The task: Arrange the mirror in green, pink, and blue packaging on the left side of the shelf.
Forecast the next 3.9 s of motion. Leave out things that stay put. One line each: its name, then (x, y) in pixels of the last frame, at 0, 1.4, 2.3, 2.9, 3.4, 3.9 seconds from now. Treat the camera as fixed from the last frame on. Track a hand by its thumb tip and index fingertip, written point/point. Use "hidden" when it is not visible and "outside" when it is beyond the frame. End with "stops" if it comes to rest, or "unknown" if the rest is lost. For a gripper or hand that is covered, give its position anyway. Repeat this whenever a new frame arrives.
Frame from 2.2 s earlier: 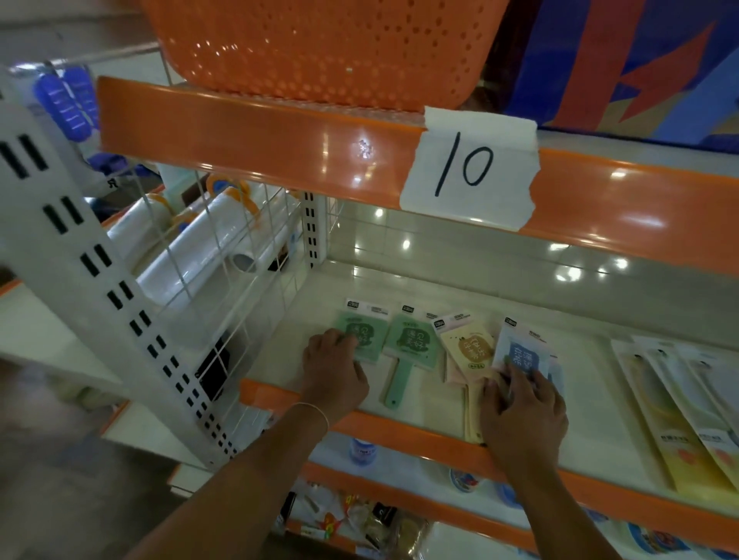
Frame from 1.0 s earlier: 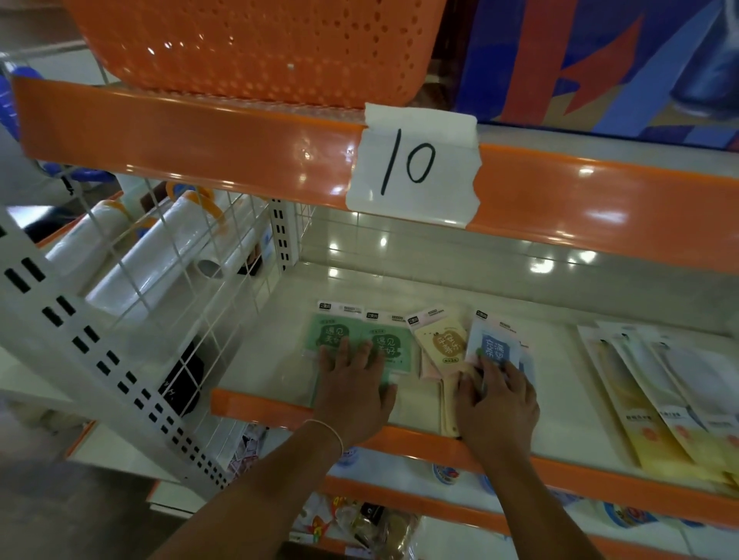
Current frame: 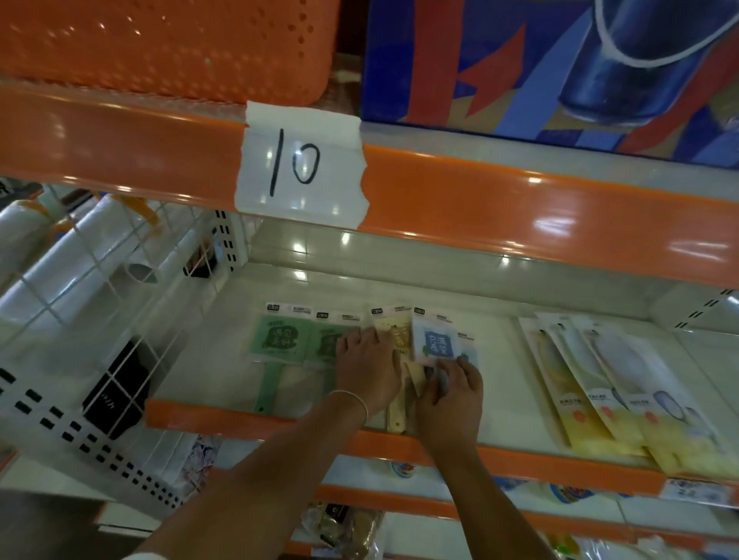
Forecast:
blue square hand mirror in packaging: (436, 345) (468, 358) (480, 345) (361, 330) (278, 340) (287, 337)
cream square hand mirror in pink packaging: (397, 338) (413, 341) stops
left hand: (395, 348)/(389, 335) (442, 380)/(429, 357) (458, 346)/(451, 354) (333, 325)/(341, 312) (251, 334)/(254, 315) (305, 356)/(267, 309)
right hand: (435, 380)/(438, 364) (461, 392)/(475, 376) (474, 380)/(489, 369) (369, 364)/(375, 352) (326, 394)/(323, 383) (325, 397)/(327, 390)

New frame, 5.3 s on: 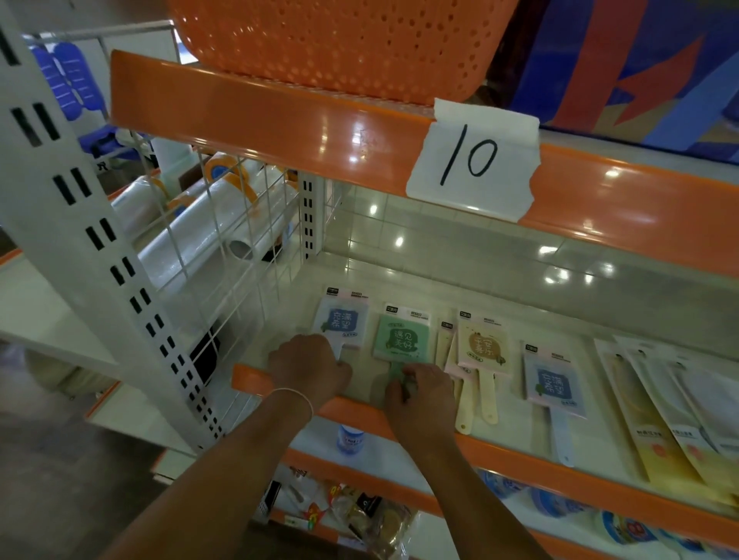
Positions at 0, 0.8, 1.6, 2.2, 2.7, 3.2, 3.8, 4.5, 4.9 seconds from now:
blue square hand mirror in packaging: (341, 323) (354, 327) (348, 328) (352, 326) (352, 326) (360, 317) (350, 324) stops
cream square hand mirror in pink packaging: (484, 349) (484, 349) (484, 349) (484, 349) (484, 349) (484, 349) (484, 347) (494, 357) (438, 333)
left hand: (340, 362)/(323, 361) (344, 354)/(339, 344) (345, 356)/(334, 351) (352, 355)/(336, 344) (350, 356)/(334, 347) (374, 339)/(374, 312) (401, 341)/(394, 338) (422, 368)/(412, 375) (397, 357)/(391, 366)
right hand: (395, 381)/(400, 374) (384, 388)/(392, 384) (382, 386)/(392, 385) (384, 386)/(393, 386) (388, 386)/(395, 387) (390, 388)/(396, 368) (464, 376)/(481, 367) (474, 380)/(492, 385) (435, 364)/(440, 374)

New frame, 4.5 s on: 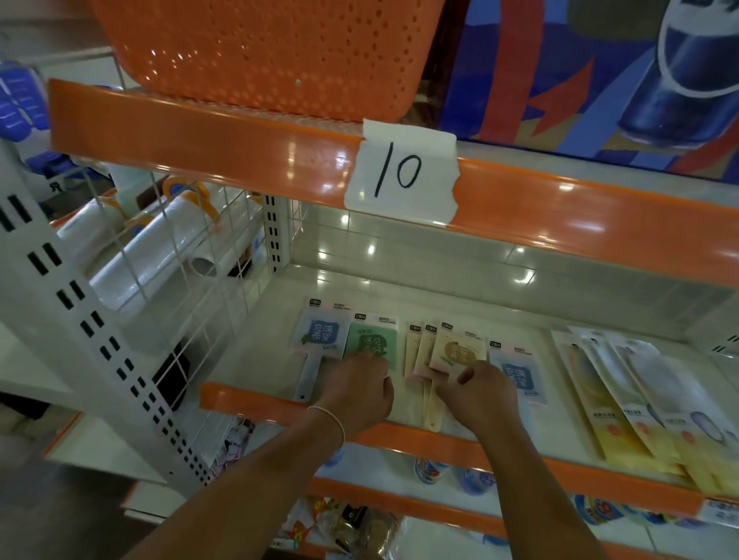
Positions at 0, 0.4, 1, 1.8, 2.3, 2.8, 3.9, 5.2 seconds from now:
cream square hand mirror in pink packaging: (458, 354) (404, 336) (369, 339) stops
cream square hand mirror in pink packaging: (428, 356) (428, 356) (428, 356) (428, 356) (428, 356) (428, 356) (447, 358) (422, 352)
left hand: (390, 371)/(381, 378) (366, 362)/(361, 372) (333, 356)/(330, 345) (319, 372)/(305, 337) (321, 365)/(308, 341) (321, 332)/(314, 313) (434, 378)/(432, 375) (413, 357)/(407, 358)
right hand: (441, 379)/(457, 382) (403, 366)/(408, 375) (378, 370)/(372, 373) (354, 383)/(367, 375) (366, 372)/(377, 362) (372, 355)/(377, 351) (445, 391)/(458, 384) (437, 367)/(447, 348)

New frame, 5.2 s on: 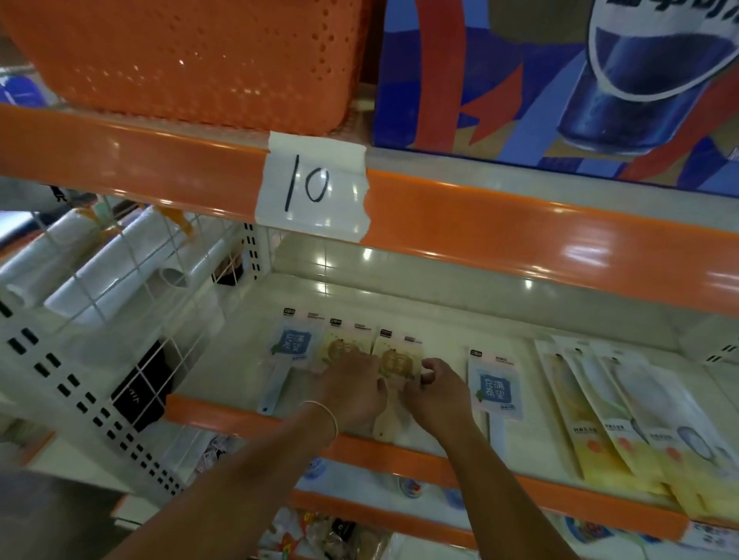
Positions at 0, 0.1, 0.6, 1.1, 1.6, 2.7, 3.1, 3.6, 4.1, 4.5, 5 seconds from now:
blue square hand mirror in packaging: (495, 391) (495, 391) (495, 391) (495, 391) (495, 391) (495, 391) (503, 392) (461, 385) (444, 379) stops
left hand: (384, 369)/(379, 371) (387, 371)/(380, 373) (368, 371)/(362, 365) (367, 370)/(364, 357) (365, 372)/(360, 367) (403, 411)/(383, 413) (412, 402)/(386, 408) (432, 400)/(420, 394) (417, 399)/(410, 385) (420, 402)/(412, 390) (430, 410)/(421, 400)
right hand: (409, 379)/(423, 359) (410, 378)/(422, 359) (405, 363)/(417, 348) (392, 360)/(402, 343) (398, 359)/(408, 347) (423, 376)/(426, 358) (447, 376)/(453, 363) (452, 395)/(460, 402) (438, 393)/(438, 387) (434, 393)/(436, 375) (451, 405)/(445, 391)

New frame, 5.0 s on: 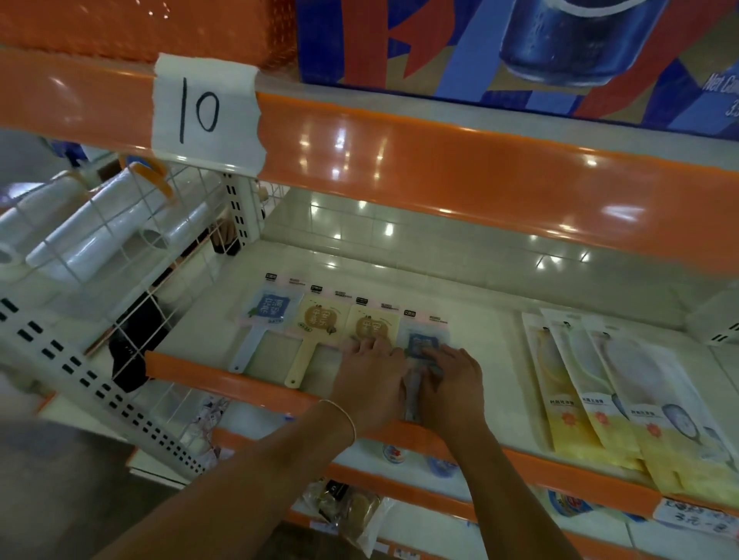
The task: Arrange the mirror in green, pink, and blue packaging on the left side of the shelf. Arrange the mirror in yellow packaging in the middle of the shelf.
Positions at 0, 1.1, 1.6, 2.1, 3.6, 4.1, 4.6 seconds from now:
yellow oval mirror in yellow packaging: (557, 388) (557, 388) (568, 391) (606, 391) (524, 380) (517, 369) (514, 374)
pink oval mirror in yellow packaging: (652, 408) (652, 404) (668, 408) (709, 415) (722, 420) stops
left hand: (398, 375)/(393, 365) (543, 372)/(529, 352) (564, 372)/(548, 355) (604, 372)/(576, 344) (489, 345)/(492, 346) (509, 391)/(497, 369) (506, 394)/(490, 374)
right hand: (423, 372)/(421, 359) (561, 383)/(587, 349) (581, 394)/(591, 358) (620, 394)/(633, 366) (571, 371)/(567, 349) (520, 392)/(511, 367) (524, 397)/(501, 368)

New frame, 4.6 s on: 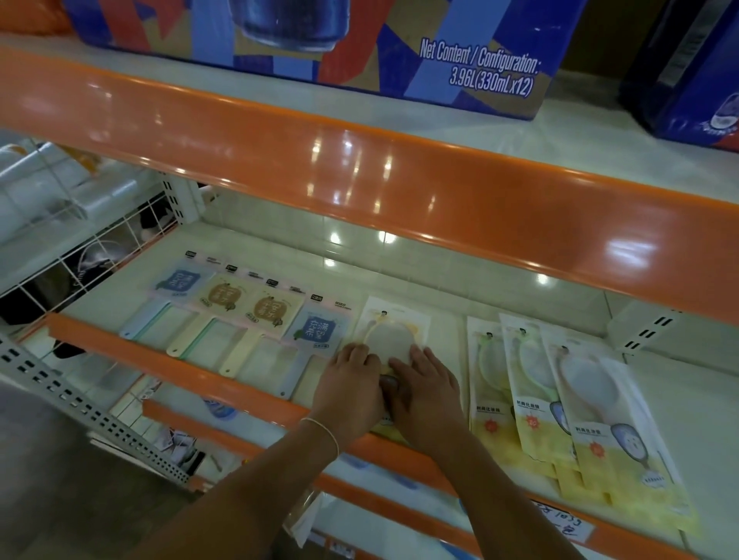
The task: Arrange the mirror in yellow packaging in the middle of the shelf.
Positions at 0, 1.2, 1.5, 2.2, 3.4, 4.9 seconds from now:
yellow oval mirror in yellow packaging: (387, 359) (375, 359) (372, 359) (374, 359) (371, 366) hidden
pink oval mirror in yellow packaging: (604, 424) (604, 424) (604, 424) (601, 422) (582, 420) (382, 361)
left hand: (381, 379)/(375, 360) (376, 389)/(402, 355) (374, 387)/(399, 352) (385, 387)/(406, 347) (489, 402)/(495, 399) (365, 340)/(360, 326)
right hand: (388, 382)/(390, 356) (454, 410)/(466, 400) (449, 402)/(464, 382) (541, 403)/(573, 391) (571, 403)/(610, 413) (405, 343)/(407, 361)

